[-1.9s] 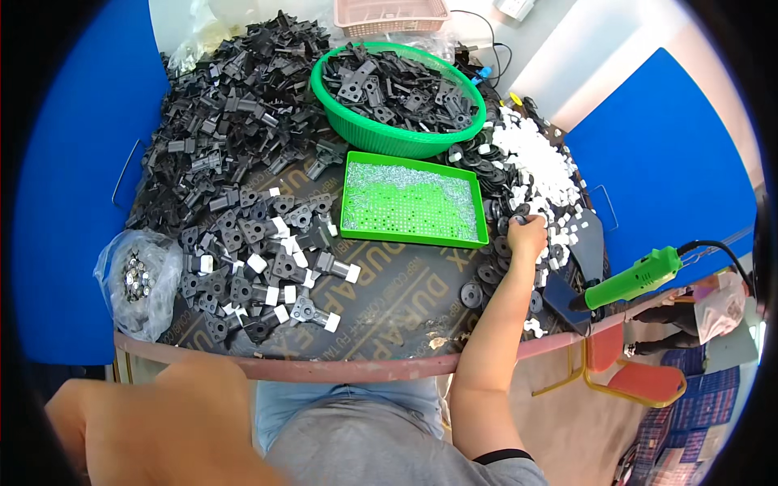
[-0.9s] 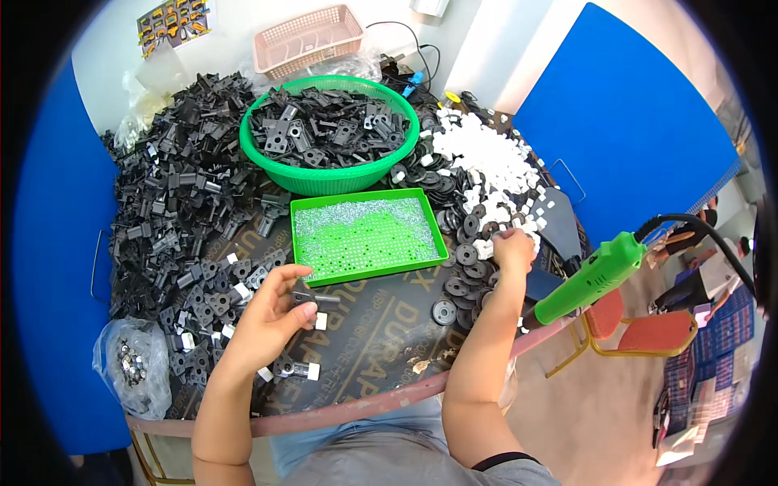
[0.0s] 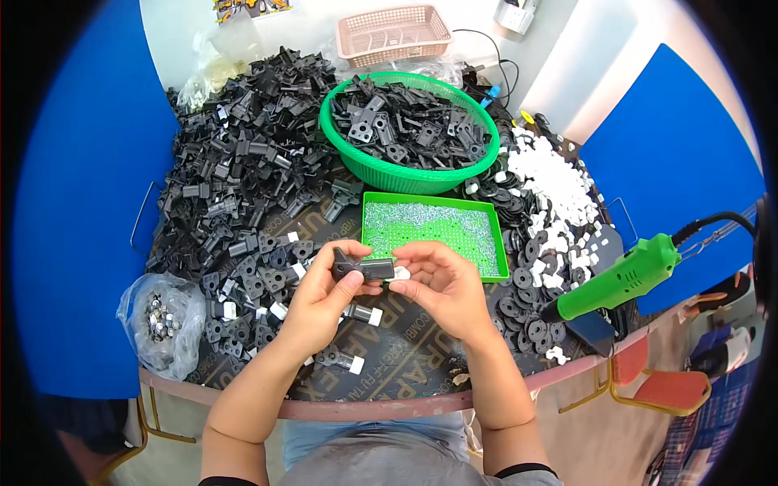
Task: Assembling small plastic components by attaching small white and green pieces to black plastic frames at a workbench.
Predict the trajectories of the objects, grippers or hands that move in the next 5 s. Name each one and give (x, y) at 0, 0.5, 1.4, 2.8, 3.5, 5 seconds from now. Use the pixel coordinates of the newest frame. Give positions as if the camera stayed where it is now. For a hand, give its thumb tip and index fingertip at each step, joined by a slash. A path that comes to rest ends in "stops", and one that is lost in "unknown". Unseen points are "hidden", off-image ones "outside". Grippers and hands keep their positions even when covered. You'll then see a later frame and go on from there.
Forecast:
black plastic frame assembly: (362, 267) (370, 288) (318, 294) hidden hidden hidden
small white plastic cap: (401, 273) (402, 288) (330, 301) hidden hidden hidden
black plastic frame half: hidden hidden hidden (334, 245) (361, 273) (310, 252)
black plastic frame half with holes: hidden hidden hidden (392, 148) (372, 273) (311, 246)
left hand: (360, 273)/(365, 251) (367, 298)/(372, 275) (334, 312)/(313, 271) (322, 240)/(338, 214) (353, 262)/(360, 238) (290, 233)/(297, 225)
right hand: (395, 287)/(399, 260) (397, 299)/(404, 281) (400, 276)/(383, 258) (405, 169)/(409, 157) (377, 312)/(373, 254) (535, 223)/(538, 227)

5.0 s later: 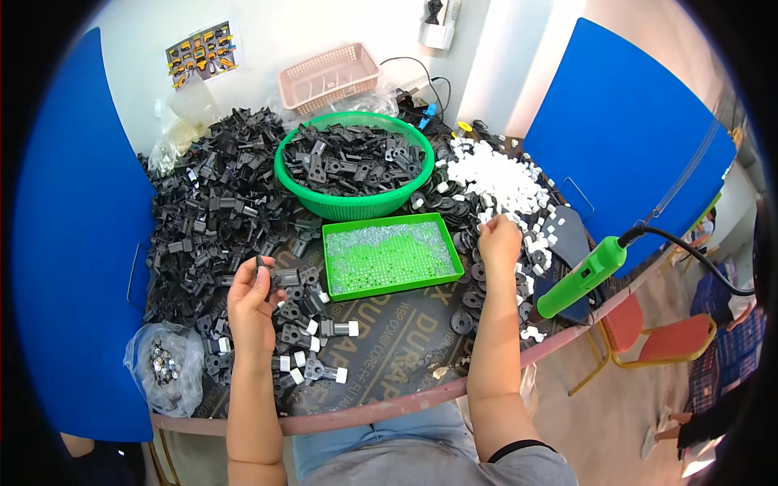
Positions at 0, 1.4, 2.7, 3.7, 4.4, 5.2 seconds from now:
black plastic frame half: (282, 281) (323, 293) hidden hidden hidden hidden
black plastic frame half with holes: (282, 276) (322, 288) hidden hidden hidden hidden
left hand: (263, 267)/(268, 260) (326, 292)/(319, 285) (232, 306)/(224, 296) (244, 250)/(239, 245) (327, 289)/(329, 266) (322, 292)/(331, 272)
right hand: (482, 221)/(486, 223) (345, 285)/(343, 278) (448, 196)/(451, 192) (382, 181)/(378, 177) (339, 289)/(343, 278) (353, 311)/(345, 266)

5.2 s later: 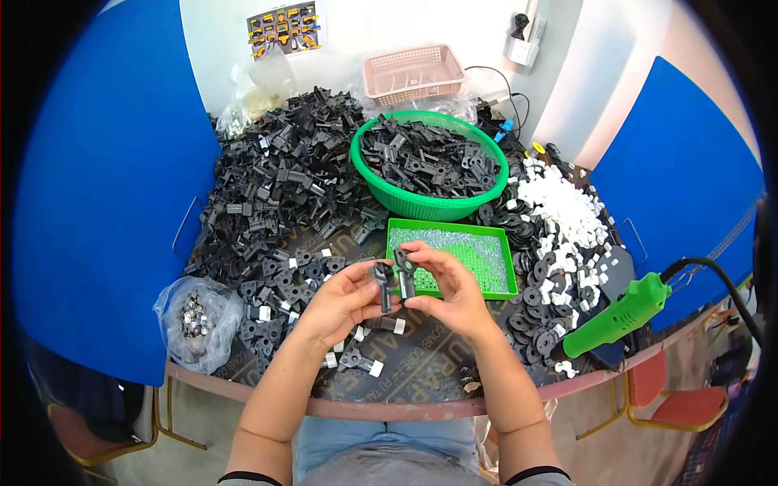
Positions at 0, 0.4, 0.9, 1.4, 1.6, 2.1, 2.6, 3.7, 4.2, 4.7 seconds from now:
black plastic frame half: (383, 286) (380, 290) (384, 292) (378, 285) (384, 281) (346, 262) (360, 266) (384, 294) (365, 320) hidden
black plastic frame half with holes: (405, 272) (386, 287) (389, 290) (379, 282) (386, 277) (347, 259) (359, 262) (383, 290) (364, 316) hidden
small white plastic cap: hidden hidden hidden hidden hidden hidden hidden (405, 293) (378, 314) (396, 328)
left hand: (378, 284)/(389, 265) (373, 280)/(387, 265) (376, 281)/(387, 262) (368, 284)/(359, 256) (381, 289)/(375, 260) (336, 256)/(337, 247) (356, 263)/(353, 261) (390, 299)/(384, 286) (264, 253)/(250, 238) (235, 225)/(231, 219)
right hand: (404, 308)/(408, 263) (393, 318)/(389, 269) (397, 320)/(390, 270) (386, 297)/(392, 289) (397, 289)/(399, 288) (539, 270)/(547, 269) (551, 288)/(555, 279) (400, 297)/(403, 287) (373, 319)/(380, 313) (416, 223)/(423, 224)

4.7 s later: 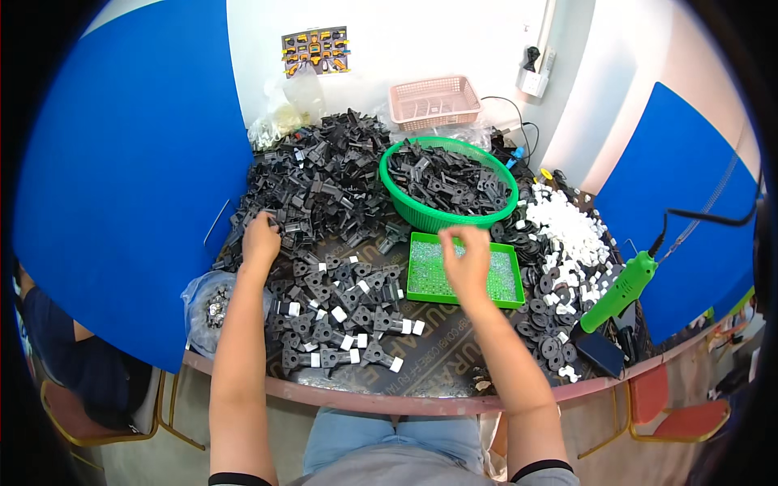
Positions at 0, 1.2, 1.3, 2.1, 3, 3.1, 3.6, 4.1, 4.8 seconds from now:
black plastic frame half: (272, 222) (403, 262) (403, 263) (411, 268) (385, 260) (374, 246) (399, 261) (411, 267) (420, 291)
black plastic frame half with holes: hidden (410, 262) (410, 263) (412, 264) (385, 256) (375, 243) (399, 257) (411, 264) (421, 288)
small white plastic cap: hidden hidden hidden hidden hidden hidden hidden (436, 266) (438, 291)
left hand: (275, 226)/(271, 220) (406, 276)/(402, 233) (407, 277)/(402, 234) (400, 270)/(403, 255) (374, 254)/(379, 240) (359, 244)/(364, 232) (385, 257)/(386, 251) (398, 266)/(395, 259) (418, 293)/(416, 283)
right hand: (444, 236)/(450, 237) (430, 270)/(423, 272) (429, 271)/(422, 274) (426, 277)/(429, 270) (493, 252)/(496, 252) (537, 256)/(544, 253) (550, 267)/(555, 267) (443, 266)/(447, 264) (436, 294)/(442, 289)

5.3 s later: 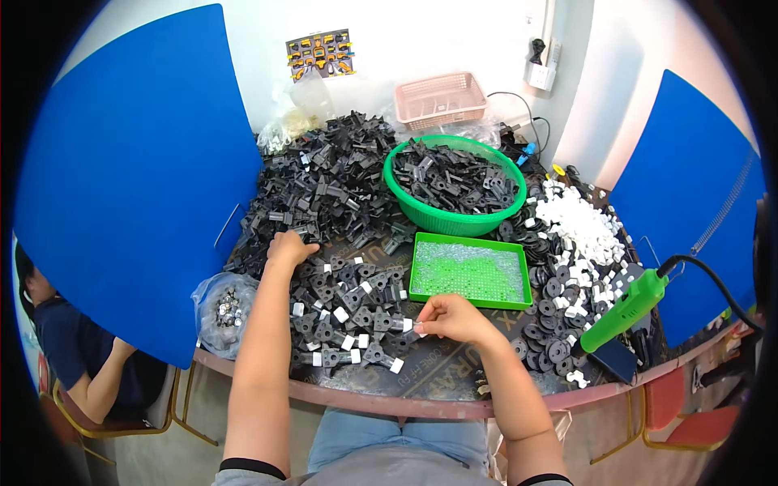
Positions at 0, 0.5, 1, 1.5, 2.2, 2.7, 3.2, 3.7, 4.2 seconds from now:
small white plastic cap: (419, 329) (432, 341) stops
black plastic frame half: hidden hidden (392, 239) (409, 272) (421, 280) (421, 283) (413, 272) (419, 277) (414, 285)
black plastic frame half with holes: hidden hidden (463, 182) (420, 281) (422, 276) (422, 278) (413, 269) (420, 273) (415, 281)
left hand: (316, 251)/(297, 241) (311, 264)/(294, 253) (378, 231)/(380, 223) (401, 268)/(413, 253) (420, 288)/(423, 265) (412, 282)/(417, 266) (404, 268)/(408, 256) (413, 272)/(417, 262) (411, 279)/(412, 269)
right hand: (418, 328)/(423, 323) (459, 213)/(465, 209) (461, 197)/(458, 196) (437, 286)/(433, 274) (438, 283)/(439, 273) (435, 286)/(437, 283) (560, 300)/(568, 297) (447, 288)/(444, 272) (435, 292)/(436, 280)

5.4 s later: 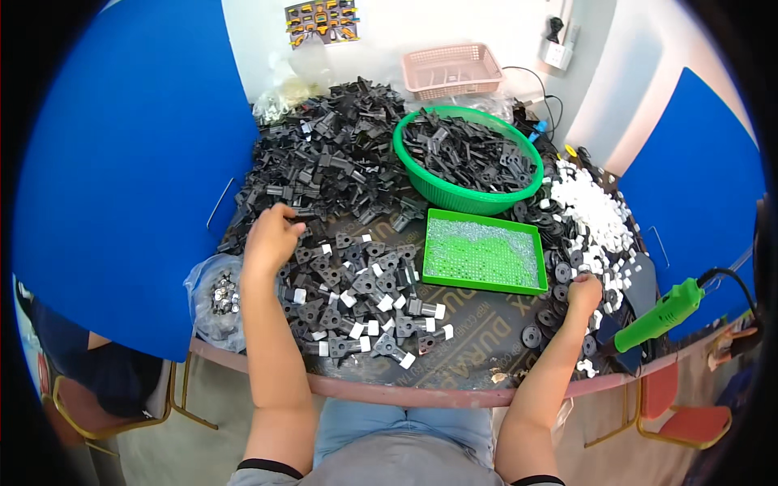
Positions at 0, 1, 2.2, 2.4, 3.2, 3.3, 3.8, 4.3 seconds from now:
black plastic frame half: (298, 216) (364, 206) (416, 242) (414, 246) (424, 271) (420, 273) (421, 252) (431, 264)
black plastic frame half with holes: hidden (500, 156) (425, 241) (419, 243) (426, 268) (422, 270) (422, 248) (431, 259)
left hand: (310, 227)/(299, 217) (350, 215)/(360, 191) (420, 259)/(414, 220) (415, 256)/(411, 230) (422, 274)/(419, 256) (417, 273)/(413, 256) (411, 249)/(408, 237) (428, 265)/(417, 250)
right hand: (577, 284)/(580, 279) (490, 160)/(491, 163) (439, 258)/(443, 235) (433, 264)/(433, 241) (439, 278)/(445, 271) (436, 279)/(441, 270) (454, 249)/(455, 233) (468, 245)/(467, 233)

